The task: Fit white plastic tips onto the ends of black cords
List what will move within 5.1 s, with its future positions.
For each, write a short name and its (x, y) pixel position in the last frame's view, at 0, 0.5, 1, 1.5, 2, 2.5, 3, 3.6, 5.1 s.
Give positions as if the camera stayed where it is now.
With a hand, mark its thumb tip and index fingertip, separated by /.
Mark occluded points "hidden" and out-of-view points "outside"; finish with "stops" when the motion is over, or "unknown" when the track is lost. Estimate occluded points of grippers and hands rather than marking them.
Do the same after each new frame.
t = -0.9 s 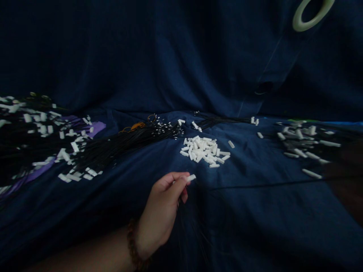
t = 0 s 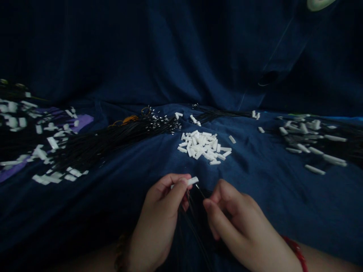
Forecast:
white plastic tip: (193, 181) (193, 181) (193, 179) (192, 179) (193, 179) (194, 181) (199, 183) (199, 184) (195, 179)
thin black cord: (202, 196) (202, 194) (201, 193) (200, 192) (199, 192) (201, 191) (203, 189) (212, 200) hidden
left hand: (189, 178)/(193, 180) (189, 180)/(192, 180) (188, 179)/(191, 182) (187, 178)/(190, 178) (187, 178)/(190, 179) (190, 181)/(192, 183) (195, 185)/(197, 186) (196, 182)/(198, 181) (192, 178)/(195, 176)
right hand: (204, 201)/(209, 212) (204, 201)/(210, 212) (202, 201)/(208, 208) (202, 202)/(208, 208) (201, 201)/(207, 209) (202, 199)/(206, 204) (204, 192)/(207, 200) (198, 241)/(186, 242) outside/(249, 263)

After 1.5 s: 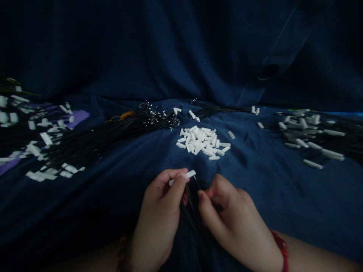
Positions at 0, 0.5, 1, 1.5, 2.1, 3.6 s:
white plastic tip: (191, 174) (191, 174) (193, 176) (198, 179) (198, 179) (194, 174)
thin black cord: (199, 187) (198, 187) (200, 186) (202, 184) (210, 194) hidden
left hand: (186, 173)/(188, 174) (186, 174)/(188, 174) (188, 176)/(190, 178) (194, 180)/(196, 182) (195, 177)/(196, 176) (191, 173)/(194, 171)
right hand: (201, 197)/(207, 203) (200, 196)/(206, 204) (201, 194)/(205, 199) (203, 187)/(206, 195) (197, 236)/(185, 236) (280, 269)/(249, 257)

